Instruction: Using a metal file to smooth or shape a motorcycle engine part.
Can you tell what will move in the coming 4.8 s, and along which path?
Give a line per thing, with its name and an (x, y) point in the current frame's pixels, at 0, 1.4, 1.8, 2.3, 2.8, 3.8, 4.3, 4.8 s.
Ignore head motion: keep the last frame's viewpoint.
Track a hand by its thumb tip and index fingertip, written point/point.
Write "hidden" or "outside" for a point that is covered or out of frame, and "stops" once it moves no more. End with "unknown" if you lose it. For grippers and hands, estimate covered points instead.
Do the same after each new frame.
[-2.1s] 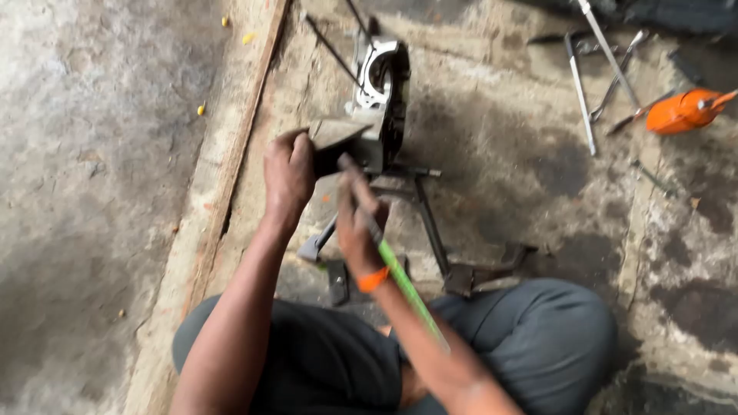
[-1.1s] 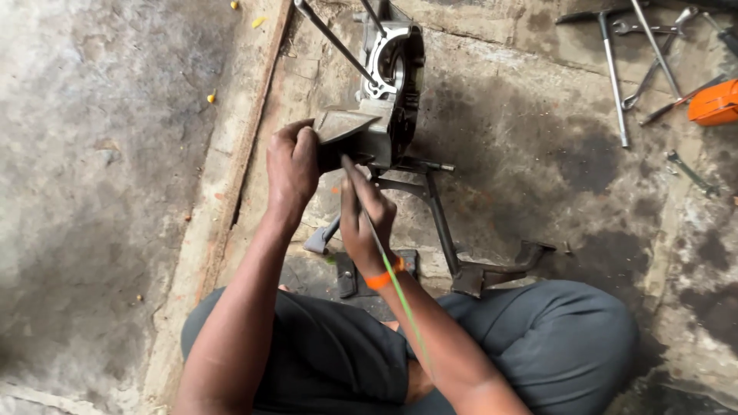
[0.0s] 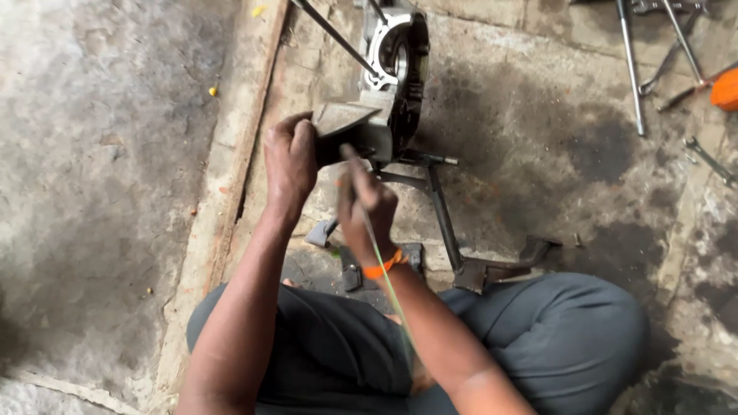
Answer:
green hacksaw blade: (382, 263) (402, 254) (406, 250) (408, 263) (394, 271) (431, 256) (443, 230) (456, 243)
right hand: (347, 170)/(348, 145) (352, 173)/(347, 147) (351, 171)/(349, 148) (353, 175)/(349, 154) (344, 181)/(342, 159) (360, 170)/(362, 156) (368, 161)/(366, 146) (365, 169)/(363, 156)

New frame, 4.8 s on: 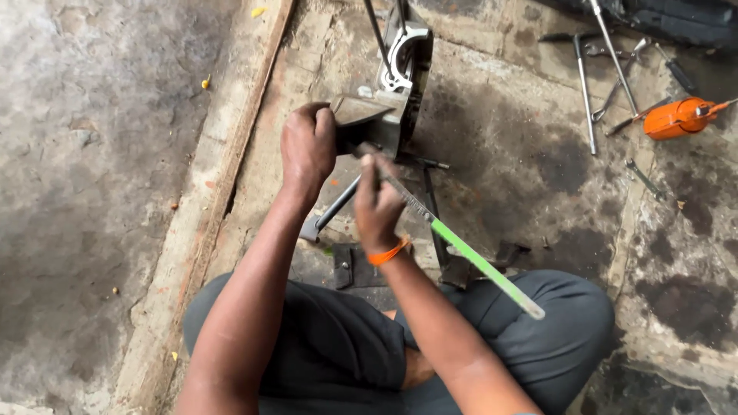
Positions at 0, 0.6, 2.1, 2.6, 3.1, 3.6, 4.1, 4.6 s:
green hacksaw blade: (447, 234) (387, 260) (398, 257) (478, 220) (501, 203) (453, 227) (494, 195) (443, 227)
left hand: (322, 110)/(326, 105) (324, 111)/(327, 105) (321, 108)/(327, 106) (317, 105)/(301, 77) (351, 134)/(330, 103) (368, 144)/(333, 91) (343, 113)/(317, 87) (262, 98)/(322, 98)
right hand: (368, 163)/(365, 151) (351, 168)/(352, 155) (348, 168)/(347, 151) (388, 154)/(387, 140) (404, 141)/(400, 131) (400, 152)/(396, 120) (395, 149)/(391, 136) (368, 169)/(367, 158)

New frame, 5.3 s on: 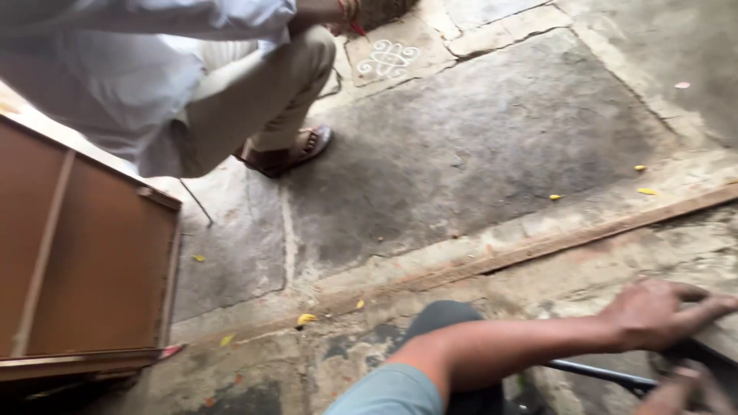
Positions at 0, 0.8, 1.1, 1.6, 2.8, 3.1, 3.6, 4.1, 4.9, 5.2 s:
metal engine crankcase with studs and stand: (706, 352) outside (736, 351) outside outside outside outside outside outside outside
left hand: (726, 310)/(706, 301) (707, 329)/(705, 319) (702, 285)/(683, 297) (687, 272)/(695, 313) (702, 279)/(707, 320) (710, 281)/(712, 321) outside/(710, 314) outside/(716, 321) stops
right hand: (668, 378)/(675, 371) (663, 376)/(668, 373) (660, 372)/(672, 369) (691, 375)/(696, 374) (705, 376)/(719, 372) (730, 398)/outside outside outside (712, 368)/(718, 366) (715, 379)/(720, 379)

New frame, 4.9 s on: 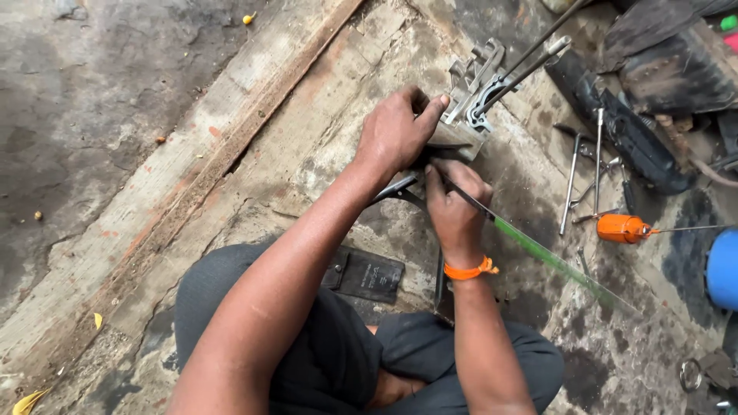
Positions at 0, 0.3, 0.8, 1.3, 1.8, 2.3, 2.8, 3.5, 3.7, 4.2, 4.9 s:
green hacksaw blade: (525, 240) (488, 242) (521, 241) (522, 245) (522, 246) (531, 237) (537, 232) (494, 208) (543, 209) (482, 248) (558, 168)
metal engine crankcase with studs and stand: (464, 127) (462, 128) (460, 126) (460, 124) (459, 124) (462, 124) (459, 123) (444, 124) (447, 122) (446, 129) (440, 130)
left hand: (445, 99)/(421, 112) (444, 97)/(418, 111) (442, 94)/(416, 109) (439, 90)/(418, 105) (440, 90)/(417, 110) (442, 88)/(417, 109) (440, 88)/(417, 106) (427, 89)/(407, 109) (429, 89)/(406, 108) (428, 95)/(404, 108) (418, 97)/(396, 110)
right hand: (436, 161)/(439, 156) (436, 164)/(438, 163) (436, 167)/(439, 160) (436, 164)/(438, 161) (433, 165)/(434, 164) (439, 164)/(440, 166) (437, 163)/(439, 164) (428, 159)/(435, 153) (428, 162)/(434, 156) (413, 177)/(418, 171) (442, 171)/(440, 163)

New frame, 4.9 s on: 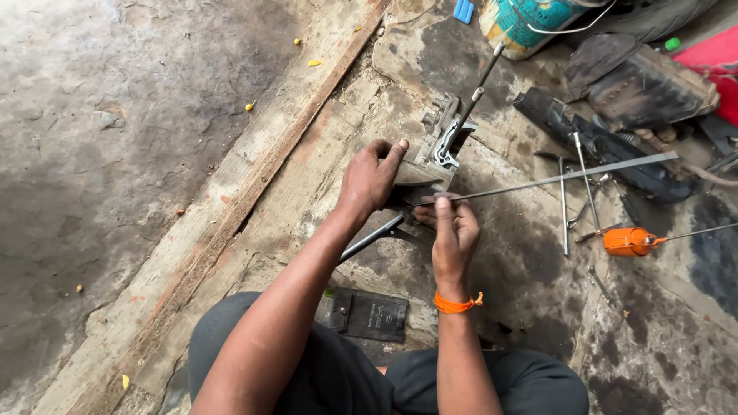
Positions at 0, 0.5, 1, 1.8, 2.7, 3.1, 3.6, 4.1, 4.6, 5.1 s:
green hacksaw blade: (544, 181) (481, 289) (505, 262) (490, 263) (493, 260) (496, 255) (494, 292) (462, 315) (472, 306) (478, 296)
metal engine crankcase with studs and stand: (431, 165) (427, 170) (425, 170) (424, 165) (425, 168) (426, 170) (426, 172) (419, 176) stops
left hand: (404, 142)/(392, 155) (395, 145)/(385, 156) (390, 146)/(382, 158) (389, 144)/(382, 155) (388, 143)/(381, 160) (388, 145)/(383, 161) (389, 145)/(382, 161) (384, 164)/(377, 166) stops
right hand: (438, 201)/(435, 194) (407, 216)/(410, 207) (429, 208)/(419, 203) (419, 204)/(417, 201) (408, 208)/(411, 202) (427, 207)/(421, 206) (409, 217)/(404, 214) (402, 215)/(399, 210) (408, 212)/(402, 208) (402, 212)/(395, 208)

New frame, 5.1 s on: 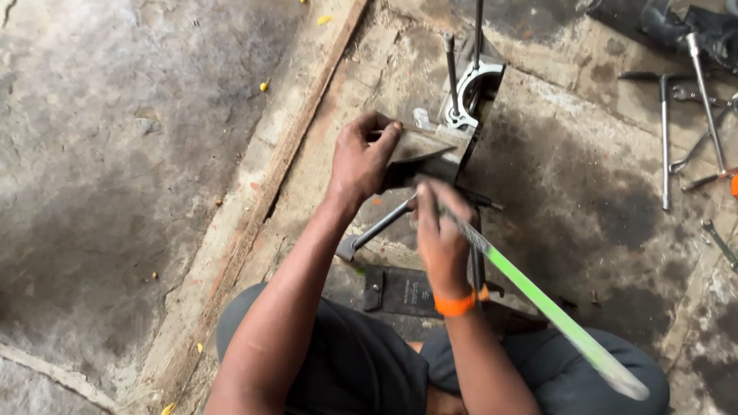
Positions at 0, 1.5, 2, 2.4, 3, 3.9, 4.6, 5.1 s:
green hacksaw blade: (521, 282) (538, 269) (531, 248) (521, 293) (538, 241) (560, 222) (522, 265) (489, 277)
left hand: (397, 125)/(394, 130) (396, 116)/(394, 133) (387, 111)/(391, 125) (387, 113)/(392, 125) (385, 110)/(389, 121) (391, 110)/(392, 131) stops

